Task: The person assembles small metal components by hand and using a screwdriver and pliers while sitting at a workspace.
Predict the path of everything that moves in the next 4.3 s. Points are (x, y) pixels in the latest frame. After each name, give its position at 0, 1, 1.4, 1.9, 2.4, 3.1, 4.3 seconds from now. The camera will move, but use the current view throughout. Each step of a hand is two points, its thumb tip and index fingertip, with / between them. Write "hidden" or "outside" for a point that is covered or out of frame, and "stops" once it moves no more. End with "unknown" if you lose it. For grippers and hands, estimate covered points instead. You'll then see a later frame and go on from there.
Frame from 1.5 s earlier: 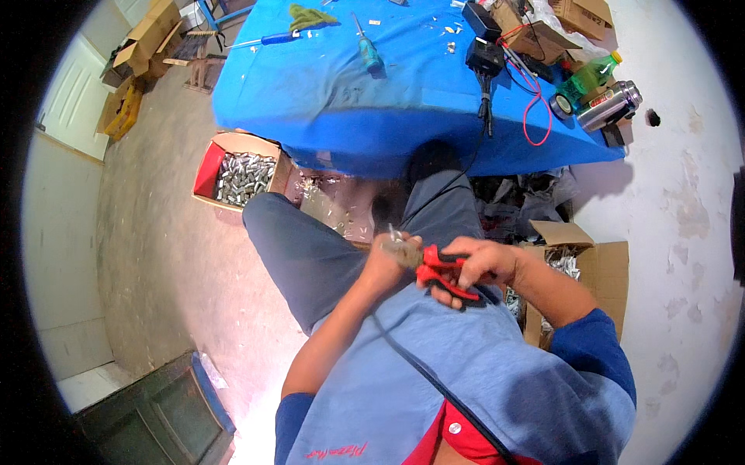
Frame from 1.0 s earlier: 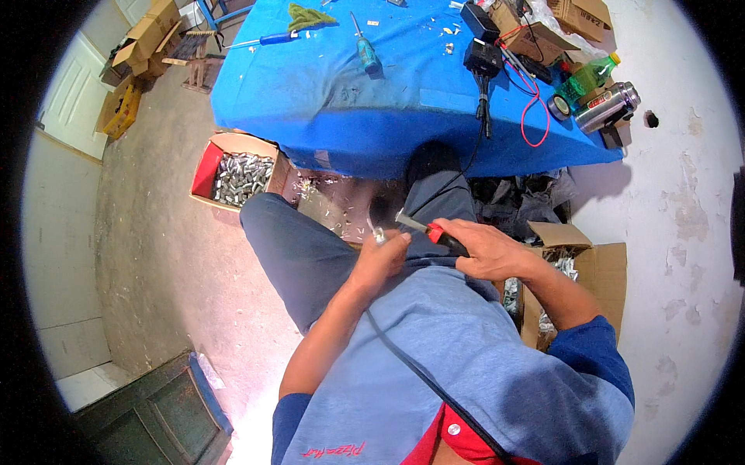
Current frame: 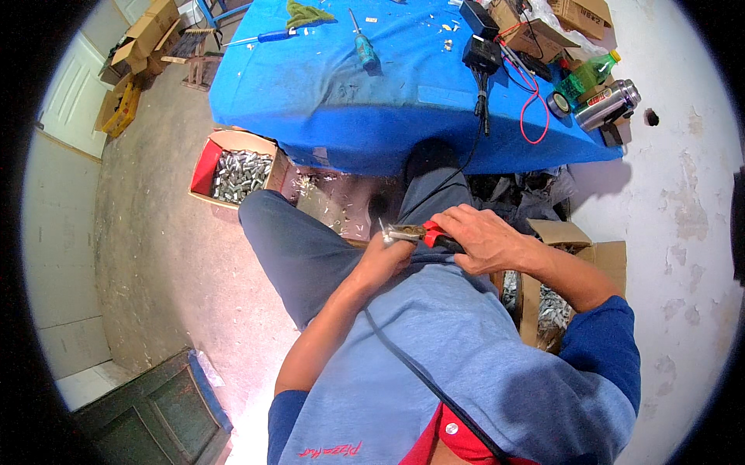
red and black pliers: (427, 234) (431, 208) (398, 216) (408, 202) (407, 204) (435, 230) (425, 240)
small silver motor with shaft: (388, 237) (402, 244) (409, 248) (406, 244) (408, 246) (392, 238) (389, 234)
left hand: (415, 243)/(412, 251) (428, 254)/(423, 264) (431, 253)/(431, 248) (424, 252)/(421, 253) (425, 253)/(422, 260) (415, 243)/(408, 252) (406, 234)/(407, 242)
right hand: (456, 253)/(439, 220) (435, 245)/(423, 228) (410, 241)/(395, 221) (413, 229)/(407, 216) (409, 231)/(404, 219) (457, 258)/(437, 231) (449, 265)/(438, 233)

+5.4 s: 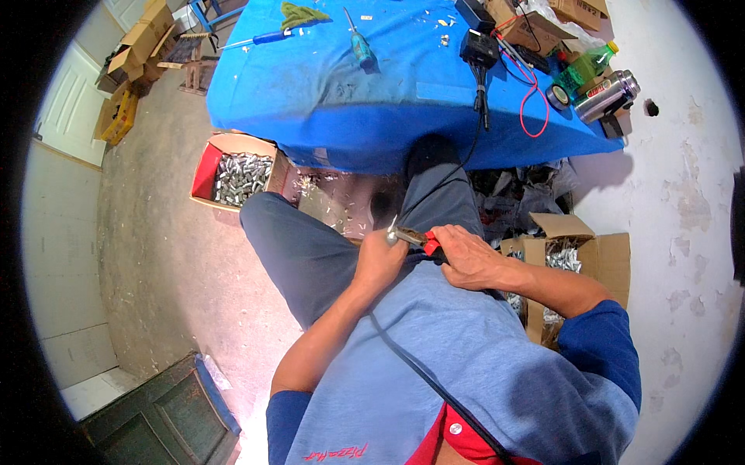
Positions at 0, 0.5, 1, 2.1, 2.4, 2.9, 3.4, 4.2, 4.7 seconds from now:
red and black pliers: (427, 241) (471, 209) (458, 128) (435, 61) stops
small silver motor with shaft: (391, 236) (388, 241) (377, 235) (384, 224) (394, 171) hidden hidden hidden hidden
left hand: (402, 237)/(409, 239) (404, 236)/(398, 255) (398, 234)/(392, 244) (401, 222)/(406, 227) (398, 222)/(400, 235) (388, 215)/(390, 227) (428, 216)/(421, 220) unknown
right hand: (447, 261)/(437, 237) (465, 234)/(459, 221) (455, 154)/(456, 141) (381, 220)/(379, 219) (402, 156)/(403, 153) (246, 122)/(243, 112) (278, 366)/(287, 355) (304, 383)/(310, 362) (305, 382)/(310, 363)

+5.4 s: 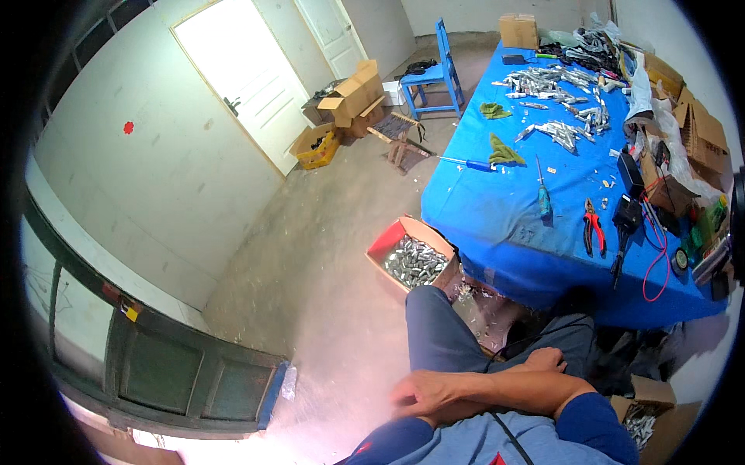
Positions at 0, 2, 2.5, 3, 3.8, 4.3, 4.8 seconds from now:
left hand: (565, 363)/(556, 363) (565, 357)/(555, 357) (566, 355)/(556, 356) (563, 354)/(553, 355) (598, 355)/(587, 353) (582, 340)/(570, 343) (528, 220)/(516, 230)
right hand: (398, 415)/(409, 410) (404, 417)/(418, 404) (402, 411)/(410, 404) (407, 408)/(411, 405) (393, 414)/(399, 406) (479, 405)/(485, 398) (649, 205)/(645, 217)

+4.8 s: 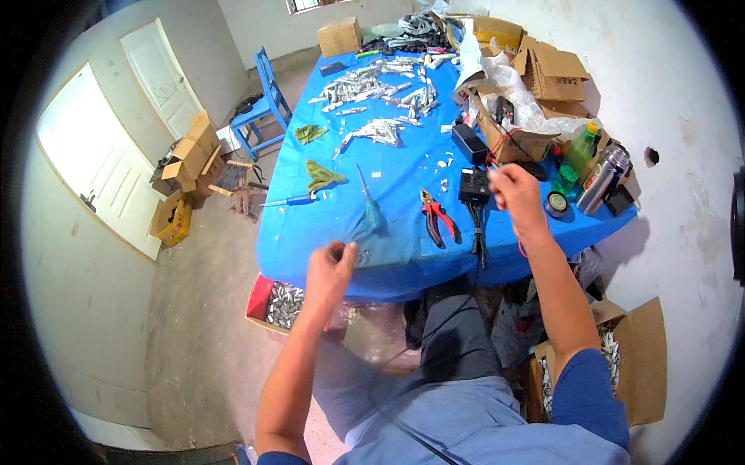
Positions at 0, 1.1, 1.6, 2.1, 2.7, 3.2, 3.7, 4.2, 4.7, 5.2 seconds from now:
white electric toothbrush core: hidden (383, 142) (389, 142) (396, 167) stops
white toothbrush core with bent end: hidden (389, 133) (395, 137) (394, 156) (396, 154) (407, 112) (398, 205) stops
small silver motor: hidden hidden hidden (390, 143) (390, 143) (390, 143) (390, 143) (389, 147) (388, 132) (351, 218)
left hand: (354, 244)/(349, 258) (347, 245)/(343, 252) (346, 249)/(344, 253) (347, 254)/(343, 251) (343, 246)/(341, 250) (340, 257)/(337, 255) (343, 254)/(341, 254) (347, 249)/(344, 249) (349, 240)/(346, 244) (358, 239)/(354, 245)
right hand: (492, 173)/(493, 186) (392, 141)/(399, 139) (399, 140)/(402, 140) (408, 159)/(411, 164) (400, 166)/(406, 162) (407, 124)/(403, 131) (411, 198)/(407, 197) (392, 145)/(389, 143) (392, 128)/(379, 124) (354, 223)/(349, 197)

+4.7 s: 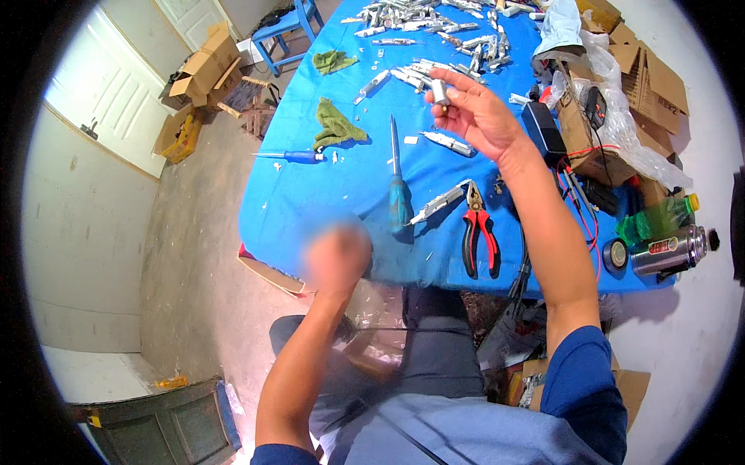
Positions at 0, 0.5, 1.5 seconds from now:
small silver motor: (440, 92) (348, 301) hidden
left hand: (355, 230)/(351, 234) (367, 234)/(361, 240) (367, 320)/(364, 324)
right hand: (449, 89)/(429, 77) (353, 303)/(348, 266) (458, 232)/(455, 223)

